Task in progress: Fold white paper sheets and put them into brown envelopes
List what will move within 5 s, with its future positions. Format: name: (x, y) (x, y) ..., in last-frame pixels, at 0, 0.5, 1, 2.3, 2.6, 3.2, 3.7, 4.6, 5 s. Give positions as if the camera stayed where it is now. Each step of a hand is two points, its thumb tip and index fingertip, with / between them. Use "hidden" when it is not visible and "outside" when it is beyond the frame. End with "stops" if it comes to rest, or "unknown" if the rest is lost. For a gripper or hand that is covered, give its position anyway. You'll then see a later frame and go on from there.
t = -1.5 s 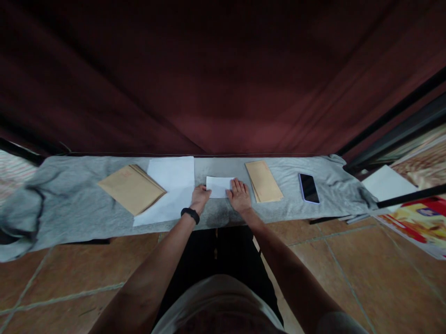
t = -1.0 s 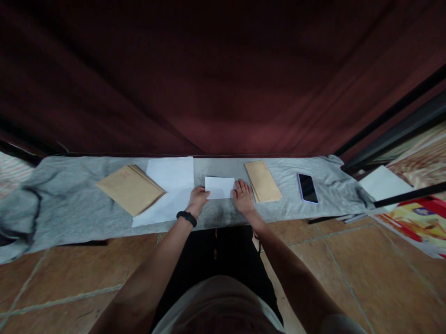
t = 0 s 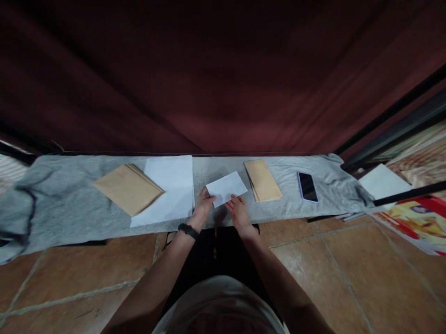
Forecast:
left hand: (218, 198)/(214, 189) (208, 198)/(205, 184) (208, 198)/(204, 185) (220, 198)/(216, 186) (222, 199)/(216, 186) (225, 200)/(218, 187) (222, 200)/(218, 187) (216, 198)/(210, 187) (225, 205)/(222, 192)
right hand: (232, 195)/(231, 195) (237, 197)/(237, 192) (232, 196)/(230, 190) (225, 196)/(226, 186) (228, 195)/(231, 185) (229, 196)/(232, 185) (224, 197)/(225, 186) (228, 196)/(231, 185) (229, 196)/(231, 185)

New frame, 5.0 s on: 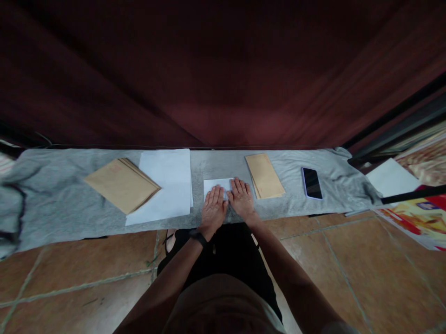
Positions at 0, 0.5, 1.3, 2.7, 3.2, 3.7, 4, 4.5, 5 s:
left hand: (225, 202)/(222, 189) (220, 205)/(212, 191) (220, 197)/(217, 185) (215, 198)/(210, 185) (215, 198)/(210, 185) (230, 211)/(227, 196) (225, 213)/(217, 197) (219, 209)/(215, 194) (222, 195)/(221, 183)
right hand: (228, 193)/(232, 181) (228, 193)/(231, 181) (225, 193)/(227, 182) (221, 201)/(221, 189) (227, 206)/(230, 191) (230, 205)/(230, 191) (231, 206)/(234, 191) (233, 202)/(236, 189) (226, 194)/(225, 183)

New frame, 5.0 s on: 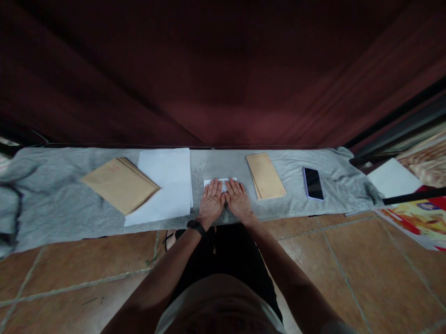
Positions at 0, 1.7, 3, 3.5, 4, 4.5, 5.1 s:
left hand: (222, 196)/(221, 183) (214, 207)/(209, 194) (217, 199)/(210, 186) (209, 200)/(206, 183) (233, 201)/(229, 188) (228, 199)/(222, 186) (216, 198)/(208, 186)
right hand: (226, 194)/(226, 183) (232, 212)/(234, 197) (234, 199)/(226, 201) (227, 202)/(226, 190) (230, 203)/(227, 189) (226, 198)/(226, 186) (233, 197)/(236, 184)

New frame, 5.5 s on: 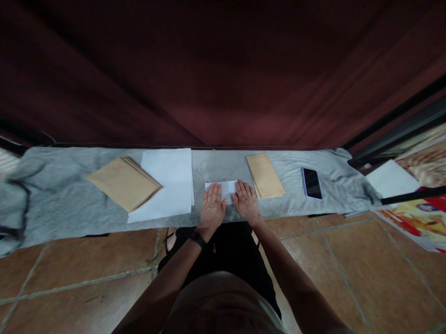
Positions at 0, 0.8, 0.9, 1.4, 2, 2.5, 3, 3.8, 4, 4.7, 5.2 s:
left hand: (224, 200)/(219, 186) (219, 203)/(213, 190) (218, 203)/(213, 190) (212, 202)/(207, 188) (227, 199)/(222, 186) (217, 199)/(212, 186) (212, 201)/(208, 189) (225, 206)/(224, 193) (225, 204)/(223, 191) (214, 201)/(210, 188) unknown
right hand: (233, 196)/(237, 184) (225, 198)/(226, 185) (222, 199)/(223, 186) (231, 198)/(232, 185) (232, 198)/(233, 186) (237, 197)/(237, 186) (237, 196)/(237, 184) (229, 200)/(230, 188) (229, 197)/(230, 186) (236, 198)/(238, 185) (222, 210)/(227, 192)

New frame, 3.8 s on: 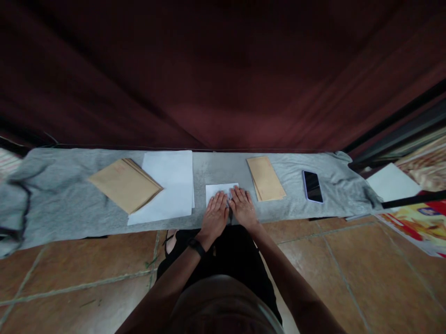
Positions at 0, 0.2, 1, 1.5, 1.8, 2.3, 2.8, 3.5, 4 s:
left hand: (225, 209)/(225, 195) (226, 207)/(223, 193) (215, 203)/(211, 190) unknown
right hand: (230, 202)/(231, 190) (230, 199)/(230, 188) (237, 200)/(239, 187) (223, 212)/(228, 195) (232, 198)/(228, 189) (232, 204)/(223, 209) (228, 201)/(226, 190) (229, 199)/(229, 188) (232, 199)/(235, 186)

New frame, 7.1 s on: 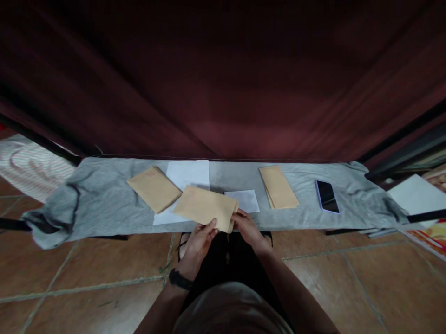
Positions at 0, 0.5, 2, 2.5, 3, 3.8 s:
brown envelope: (206, 208) (218, 213) (232, 246) (236, 250) (222, 234) (204, 211)
left hand: (216, 220)/(211, 220) (223, 238)/(221, 222) (228, 259)/(245, 235) (225, 262)/(245, 241) (210, 242)/(230, 221) (201, 224)/(204, 198)
right hand: (229, 215)/(225, 213) (234, 219)/(232, 219) unknown

